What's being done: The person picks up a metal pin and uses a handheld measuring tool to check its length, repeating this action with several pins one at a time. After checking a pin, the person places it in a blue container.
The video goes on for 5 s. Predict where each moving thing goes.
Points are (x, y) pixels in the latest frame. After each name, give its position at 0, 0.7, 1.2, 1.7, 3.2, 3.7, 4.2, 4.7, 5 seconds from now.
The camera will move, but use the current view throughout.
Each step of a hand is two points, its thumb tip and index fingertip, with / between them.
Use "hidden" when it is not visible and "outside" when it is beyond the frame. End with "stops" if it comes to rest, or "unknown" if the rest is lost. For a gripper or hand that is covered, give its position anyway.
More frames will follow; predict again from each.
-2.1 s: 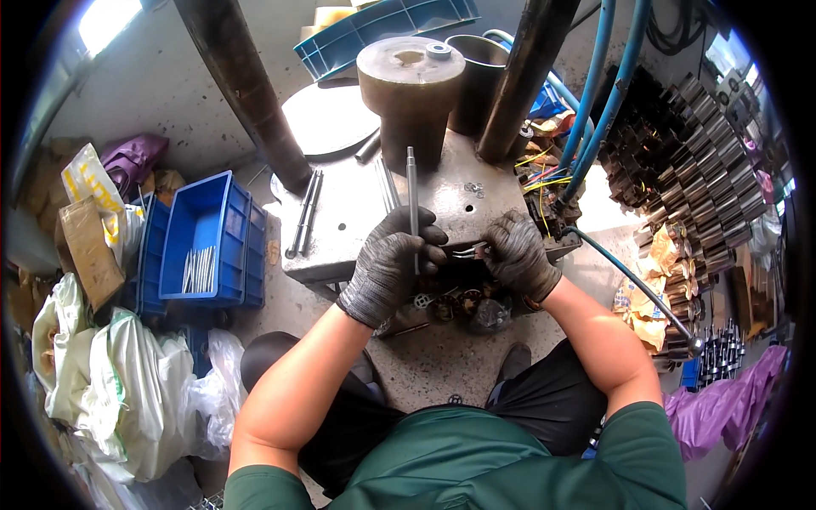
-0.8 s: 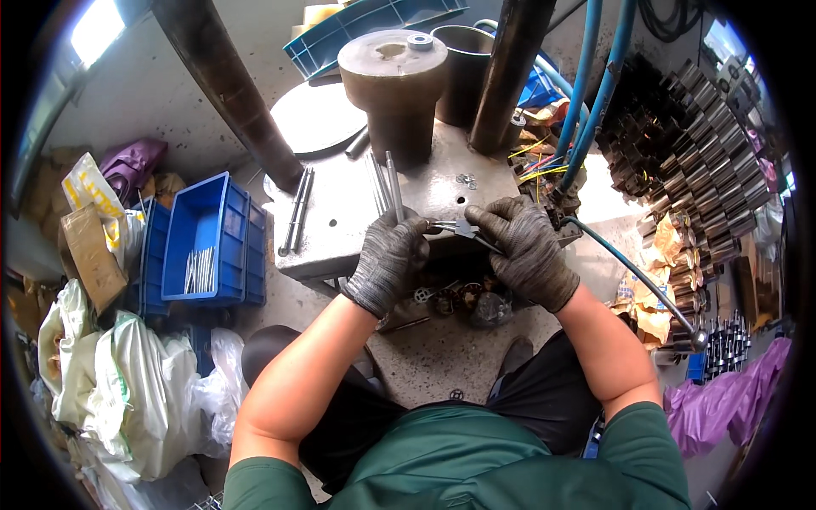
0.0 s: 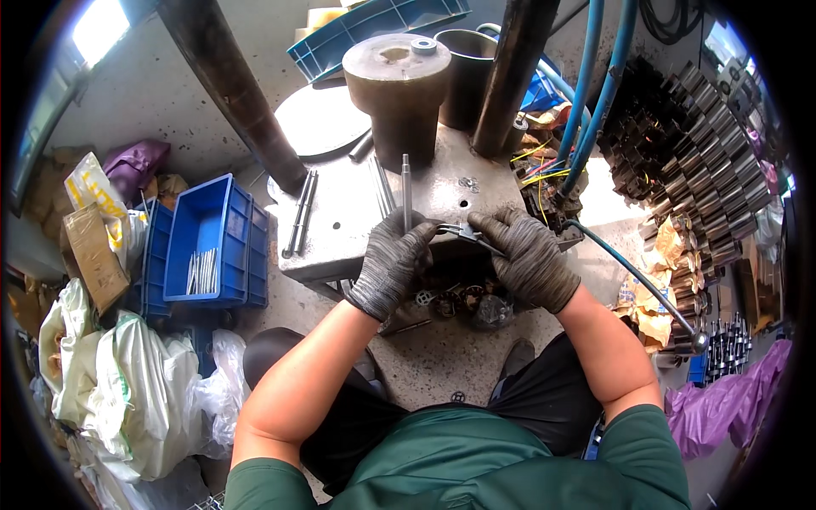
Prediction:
metal circlip pliers: (472, 236) (508, 225) (499, 248) (489, 260) (538, 179) (485, 199) (480, 236) (484, 228) (519, 191)
steel pin: (407, 204) (440, 224) (454, 240) (452, 250) hidden (330, 205) stops
steel pin: hidden hidden hidden hidden hidden (385, 197) (363, 182) (338, 165) (355, 169)
left hand: (433, 225)/(430, 228) (430, 239)/(434, 217) (439, 250)/(449, 235) (446, 248)/(455, 246) (343, 207)/(345, 195) (400, 215)/(387, 179) (348, 187)/(367, 182) (348, 167)/(349, 162) (368, 189)/(358, 185)
right hand: (494, 251)/(476, 218) (512, 241)/(504, 209) (507, 271)/(489, 238) (499, 278)/(480, 246) (521, 197)/(523, 177) (494, 210)/(492, 186) (479, 239)/(481, 225) (489, 234)/(488, 224) (494, 203)/(500, 192)

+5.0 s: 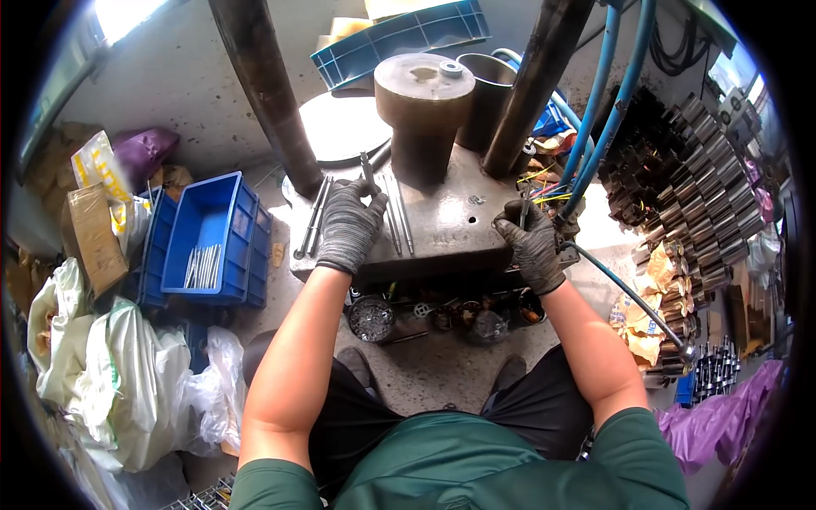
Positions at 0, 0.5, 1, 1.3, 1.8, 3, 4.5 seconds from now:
metal circlip pliers: (524, 210) (515, 219) (503, 216) (501, 205) (483, 227) (506, 221) (477, 265)
steel pin: (370, 178) (465, 219) (422, 205) (408, 202) (399, 205) (445, 220) (460, 235)
left hand: (382, 198)/(371, 195) (475, 244)/(473, 241) (452, 233)/(449, 234) (434, 223)/(432, 226) (421, 214)/(423, 219) (433, 240)/(433, 236) (429, 255)/(450, 240)
right hand: (500, 221)/(506, 211) (489, 238)/(488, 211) (488, 229)/(494, 215) (491, 216)/(498, 202) (503, 250)/(484, 211) (511, 232)/(508, 211) (485, 276)/(470, 253)

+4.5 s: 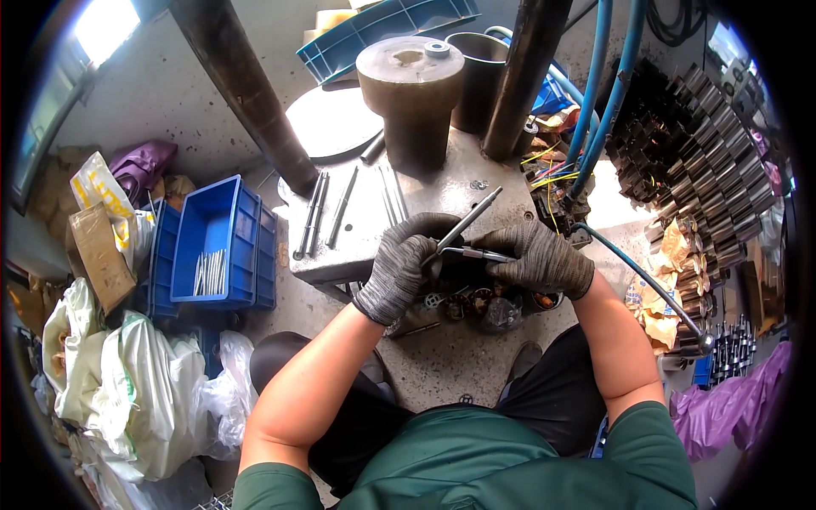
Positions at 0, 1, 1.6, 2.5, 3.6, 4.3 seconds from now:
metal circlip pliers: (482, 255) (497, 235) (495, 239) (501, 221) (470, 234) (508, 207)
steel pin: (463, 224) (414, 184) (399, 196) (465, 215) (399, 191) (444, 198)
left hand: (431, 248)/(453, 230) (403, 212)/(409, 188) (399, 213)/(417, 193) (474, 244)/(470, 241) (426, 217)/(426, 218) (433, 220)/(444, 213)
right hand: (491, 266)/(474, 242) (506, 243)/(498, 222) (501, 243)/(499, 234) (480, 249)/(477, 219) (495, 256)/(476, 218) (513, 227)/(508, 200)

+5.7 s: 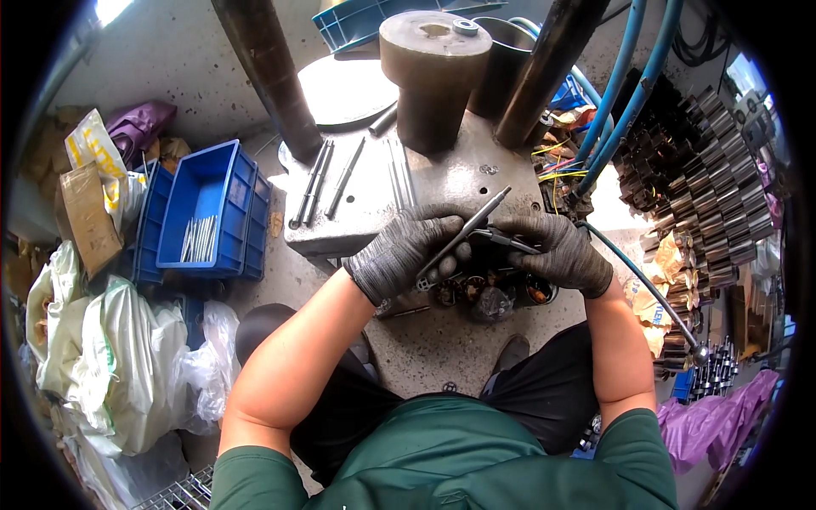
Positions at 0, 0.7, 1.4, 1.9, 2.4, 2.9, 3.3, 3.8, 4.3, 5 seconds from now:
metal circlip pliers: (505, 240) (495, 218) (513, 178) (508, 177) (526, 175) (541, 178) (544, 177) (544, 184) (538, 185) (499, 172)
steel pin: (345, 177) (345, 177) (345, 177) (350, 209) hidden hidden hidden hidden hidden hidden
steel pin: (465, 231) (437, 186) hidden hidden hidden hidden hidden hidden hidden hidden
small bunch of steel pins: (311, 184) (311, 184) (331, 168) (346, 202) (327, 234) (328, 198) (228, 196) (212, 232) (205, 238) (189, 235)
left hand: (459, 222)/(476, 224) (437, 207)/(442, 193) (338, 184)/(325, 156) (345, 229)/(345, 186) (339, 217)/(337, 199) (352, 199)/(356, 179) (261, 193)/(254, 183) (219, 239)/(216, 237) (214, 253)/(212, 249) (201, 234)/(195, 226)
right hand: (513, 260)/(497, 226) (498, 233)/(499, 197) (510, 193)/(520, 165) (507, 193)/(520, 166) (521, 187)/(529, 164) (530, 187)/(538, 167) (533, 188)/(541, 168) (535, 194)/(544, 173) (530, 196)/(539, 174) (502, 187)/(514, 160)

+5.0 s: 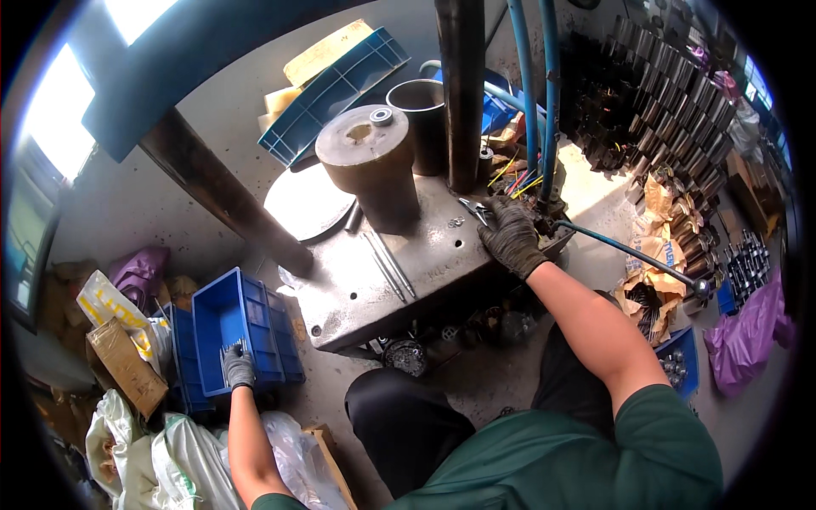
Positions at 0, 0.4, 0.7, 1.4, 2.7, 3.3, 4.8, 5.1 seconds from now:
large bunch of steel pins: hidden hidden hidden hidden hidden (644, 338) (316, 267) (324, 280)
left hand: (245, 351)/(237, 345) (306, 294)/(300, 276) (330, 270)/(325, 256) (307, 268)/(307, 264) (288, 281)/(286, 273) (303, 274)/(302, 269) (296, 236)/(306, 212) (296, 245)/(317, 222)
right hand: (484, 228)/(484, 200) (482, 216)/(478, 198) (550, 256)/(547, 242) (641, 327)/(642, 333) (636, 330)/(634, 333) (641, 338)/(640, 341) (327, 277)/(334, 250) (330, 279)/(338, 258)

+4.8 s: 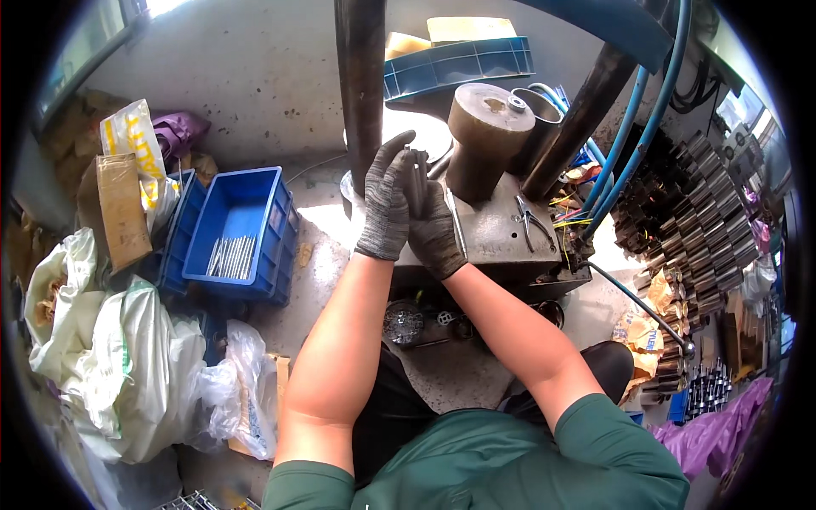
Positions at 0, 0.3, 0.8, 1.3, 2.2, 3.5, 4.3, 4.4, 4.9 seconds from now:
metal circlip pliers: (530, 221) (530, 221) (530, 221) (530, 221) (526, 215) (568, 248) (522, 234) (522, 234) (536, 233)
large bunch of steel pins: (418, 182) (417, 198) (424, 215) (433, 223) (445, 216) stops
steel pin: hidden hidden hidden hidden (386, 214) (517, 214) (486, 203) stops
left hand: (405, 148)/(415, 135) (399, 156)/(421, 149) (390, 171)/(402, 165) (405, 189)/(416, 187) (385, 217)/(378, 200) (506, 221)/(503, 217) (483, 214)/(479, 210) stops
right hand: (393, 204)/(411, 183) (394, 207)/(410, 192) (412, 209)/(417, 199) (457, 193)/(455, 189) (526, 220)/(530, 208) (583, 232)/(567, 225) (534, 225)/(522, 225) (533, 226)/(521, 225) (532, 253)/(532, 223)

